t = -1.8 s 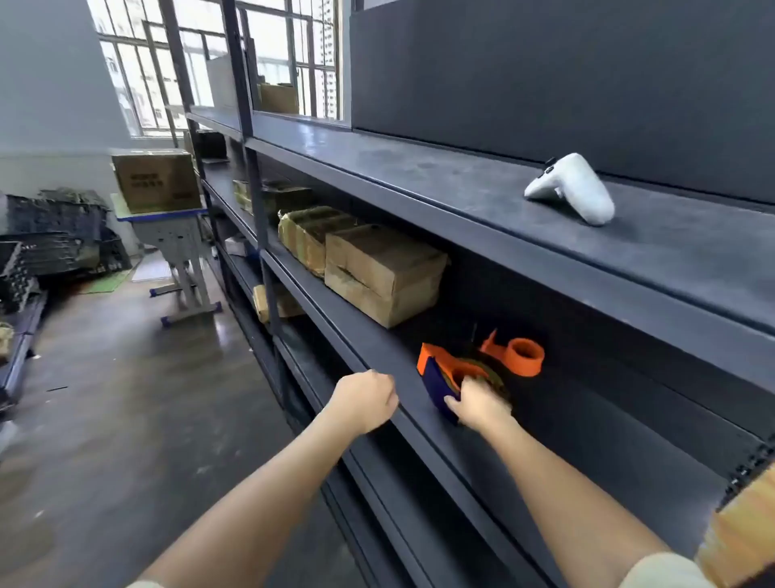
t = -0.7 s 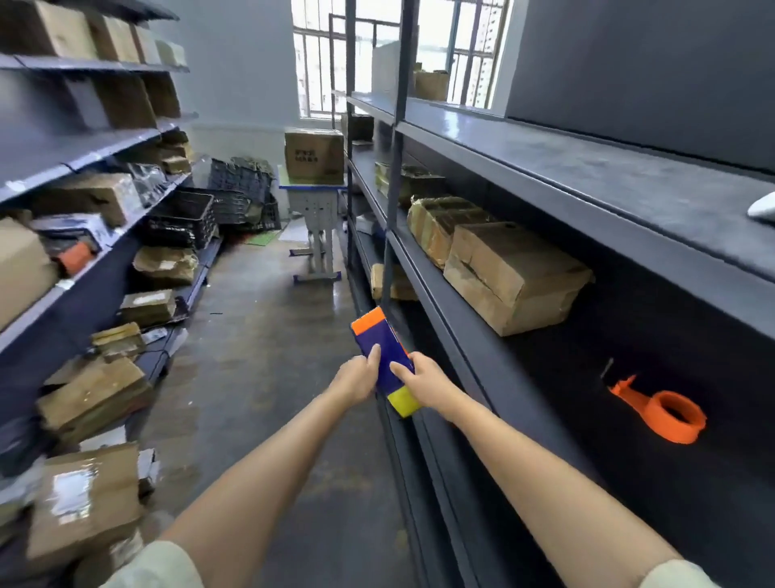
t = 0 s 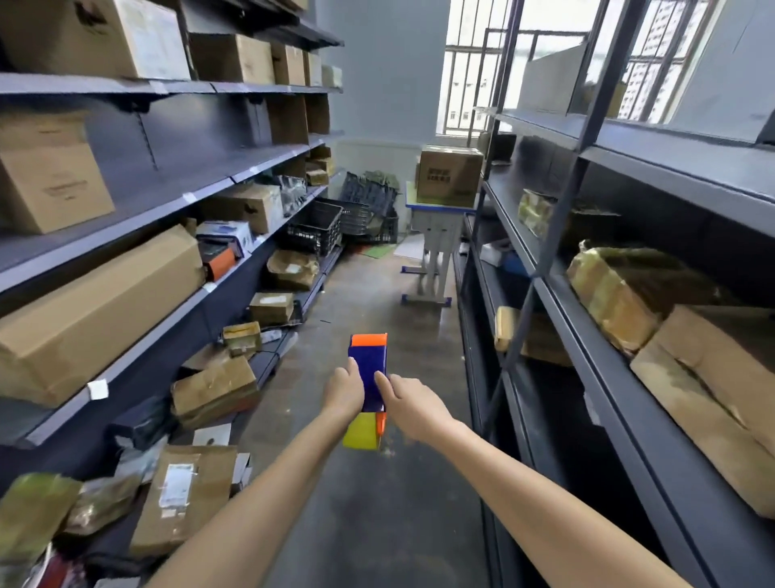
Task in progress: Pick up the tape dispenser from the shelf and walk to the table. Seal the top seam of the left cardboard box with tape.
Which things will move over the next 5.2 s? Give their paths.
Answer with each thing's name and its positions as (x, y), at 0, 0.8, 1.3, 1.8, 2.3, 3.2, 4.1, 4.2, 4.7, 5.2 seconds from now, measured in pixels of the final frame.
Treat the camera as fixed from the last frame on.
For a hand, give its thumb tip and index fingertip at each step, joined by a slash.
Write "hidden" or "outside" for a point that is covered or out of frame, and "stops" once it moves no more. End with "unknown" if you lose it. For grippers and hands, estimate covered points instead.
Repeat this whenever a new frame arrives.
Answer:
blue and orange tape dispenser with yellow tape roll: (367, 388) (372, 227) (369, 193) (373, 162) (386, 149) (438, 153) (444, 168) stops
left hand: (348, 357)/(350, 375) (363, 198)/(367, 215) (361, 166)/(364, 179) (366, 141)/(369, 152) (380, 131)/(382, 140) (430, 141)/(426, 139) (438, 149)/(441, 154) (440, 150)/(442, 153) (437, 154)/(436, 160) (427, 157)/(428, 160)
right hand: (376, 374)/(382, 400) (377, 199)/(382, 217) (376, 170)/(375, 184) (377, 143)/(376, 155) (390, 134)/(388, 143) (433, 144)/(428, 145) (443, 155)/(438, 159) (443, 156)/(445, 163) stops

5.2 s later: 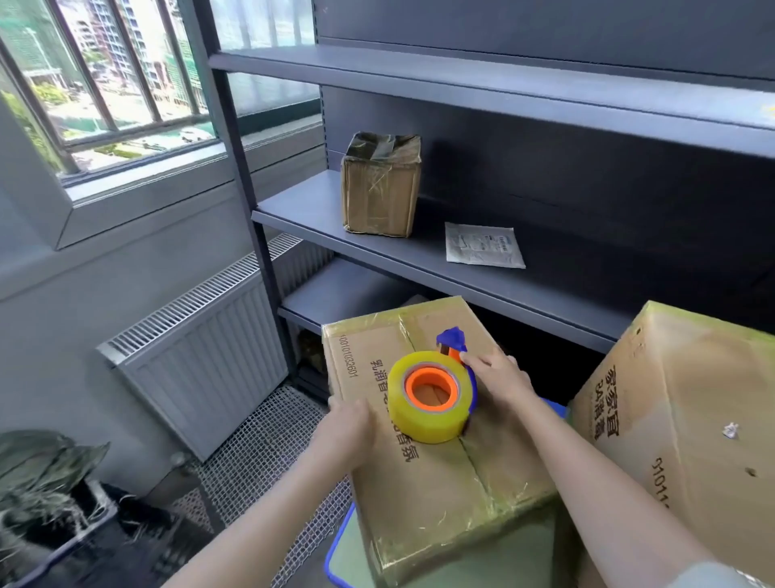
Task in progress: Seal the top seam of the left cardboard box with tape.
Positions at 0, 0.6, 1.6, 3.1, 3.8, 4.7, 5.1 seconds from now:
blue and orange tape dispenser with yellow tape roll: (434, 390) (434, 390) (434, 390) (527, 408) (494, 395) (489, 396) (478, 387)
smaller flat cardboard box with printed text: (438, 443) (434, 438) (439, 446) (508, 473) stops
left hand: (367, 413)/(360, 408) (368, 474)/(398, 384) (379, 388)/(350, 354) (523, 418)/(498, 411) (442, 363)/(446, 372) (432, 372)/(436, 368) (381, 345)/(382, 348)
right hand: (458, 347)/(470, 364) (494, 364)/(495, 346) (488, 373)/(502, 343) (529, 411)/(538, 365) (494, 397)/(489, 340) (490, 382)/(461, 329) (482, 374)/(447, 324)

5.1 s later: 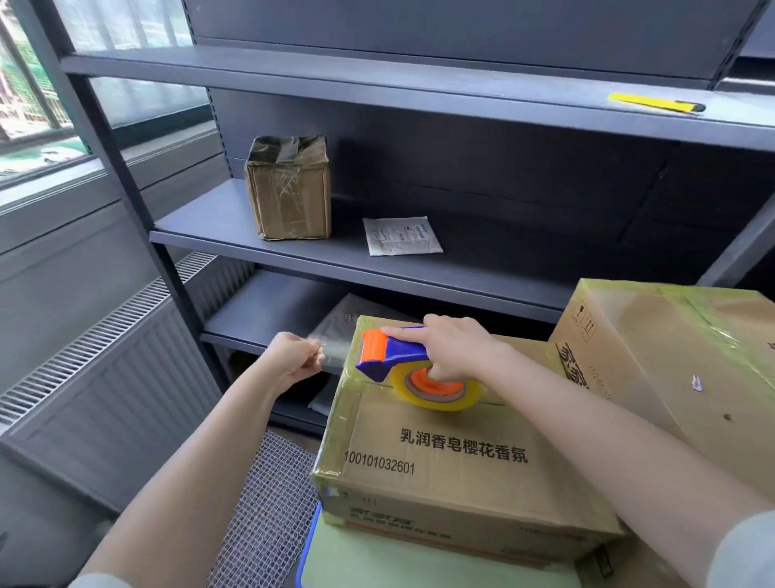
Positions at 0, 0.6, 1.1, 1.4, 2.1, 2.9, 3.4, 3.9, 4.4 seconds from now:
blue and orange tape dispenser with yellow tape roll: (417, 367) (445, 376) (442, 377) (438, 378) (436, 380) (425, 378) (405, 369) (460, 371) (473, 378)
smaller flat cardboard box with printed text: (458, 443) (458, 443) (458, 443) (458, 443) (458, 443) (458, 443) (420, 431) stops
left hand: (317, 347)/(319, 349) (306, 355)/(309, 361) (316, 371)/(319, 377) (345, 387)/(340, 396) (335, 367)/(348, 375) (337, 364)/(342, 382) (310, 355)/(319, 354) (310, 355)/(320, 351) (317, 368)/(324, 350)
right hand: (417, 353)/(377, 313) (446, 358)/(401, 331) (434, 354)/(393, 329) (433, 354)/(392, 327) (427, 355)/(388, 327) (389, 369)/(377, 331) (376, 355)/(351, 328) (451, 359)/(407, 334) (459, 361)/(415, 347)

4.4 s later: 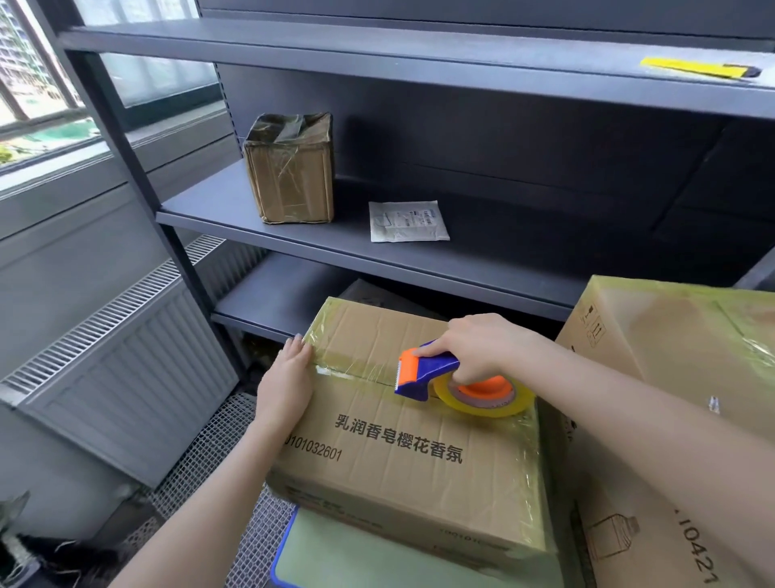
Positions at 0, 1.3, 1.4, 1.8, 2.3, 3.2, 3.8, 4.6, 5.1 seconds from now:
blue and orange tape dispenser with yellow tape roll: (461, 381) (429, 383) (419, 383) (425, 386) (513, 416) (472, 406) (540, 426) (552, 441) (561, 456)
smaller flat cardboard box with printed text: (409, 430) (383, 430) (369, 429) (365, 432) (365, 429) (330, 423) stops
left hand: (299, 360)/(310, 341) (387, 419)/(377, 355) (376, 418)/(368, 355) (377, 419)/(366, 356) (387, 425)/(367, 359) (403, 442)/(376, 364) (397, 438)/(367, 362) (464, 453)/(444, 374) (463, 451)/(450, 380)
right hand: (444, 363)/(399, 344) (411, 362)/(371, 337) (398, 367)/(361, 338) (414, 365)/(368, 340) (506, 401)/(450, 361) (461, 378)/(410, 351) (526, 414)/(480, 367) (547, 425)/(494, 379) (549, 431)/(494, 401)

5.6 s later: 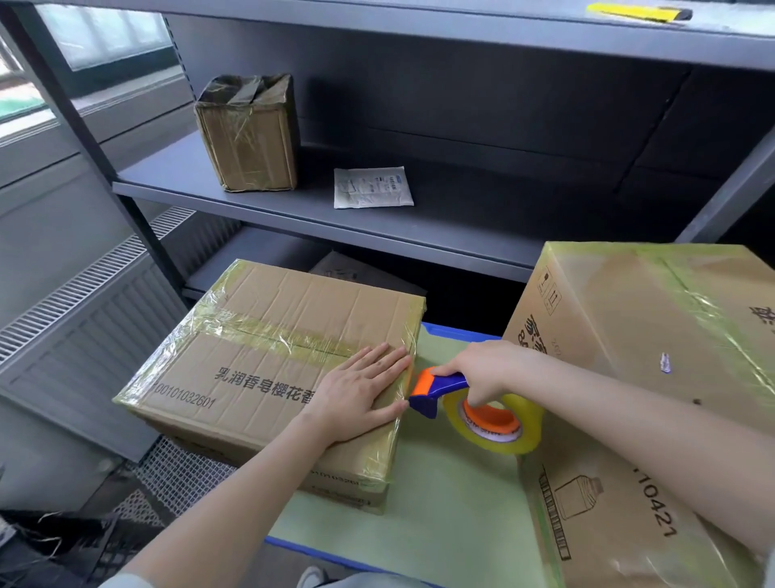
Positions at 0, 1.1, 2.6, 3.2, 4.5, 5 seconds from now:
blue and orange tape dispenser with yellow tape roll: (477, 406) (386, 298) (313, 324) (313, 324) (353, 324) (349, 324)
smaller flat cardboard box with printed text: (285, 378) (281, 380) (325, 389) (386, 413) (370, 391) (370, 391)
left hand: (408, 399)/(411, 348) (346, 368)/(331, 325) (220, 367)/(211, 336) (261, 449)/(298, 405) (352, 393)/(337, 371) (337, 368)/(339, 374)
right hand: (470, 384)/(427, 369) (375, 306)/(379, 256) (287, 406)/(331, 368) (378, 406)/(419, 378) (390, 319)/(393, 302) (358, 303)/(365, 326)

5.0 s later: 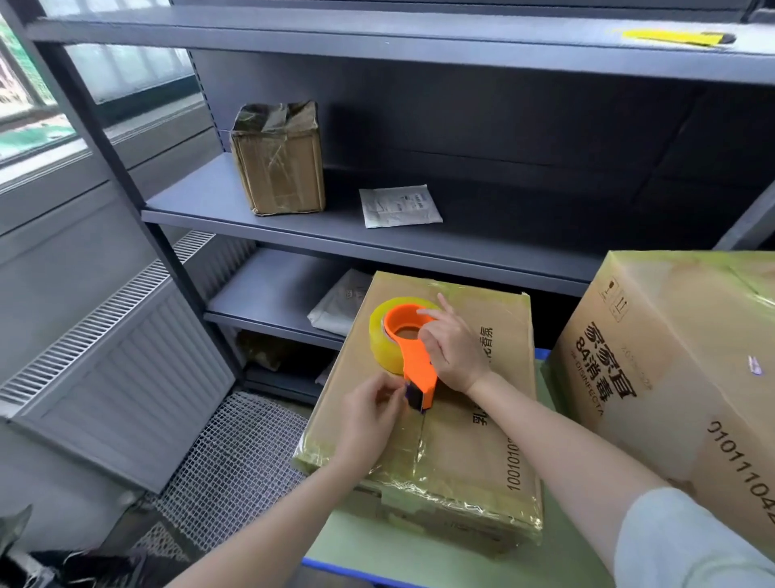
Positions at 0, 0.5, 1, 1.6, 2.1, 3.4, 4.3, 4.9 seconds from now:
blue and orange tape dispenser with yellow tape roll: (408, 343) (449, 360) (426, 377) (420, 468) (445, 499) (438, 495) (433, 478) (541, 512)
left hand: (402, 388)/(407, 394) (379, 313)/(382, 323) (366, 340)/(363, 357) (334, 415)/(330, 441) (250, 418)/(240, 447) (299, 441)/(298, 442) (340, 464)/(343, 443) (344, 467)/(342, 446)
right hand: (420, 322)/(421, 344) (414, 246)/(431, 309) (426, 395)/(410, 317) (423, 455)/(364, 406) (417, 495)/(363, 438) (401, 477)/(363, 434) (390, 473)/(359, 434) (507, 506)/(447, 447)

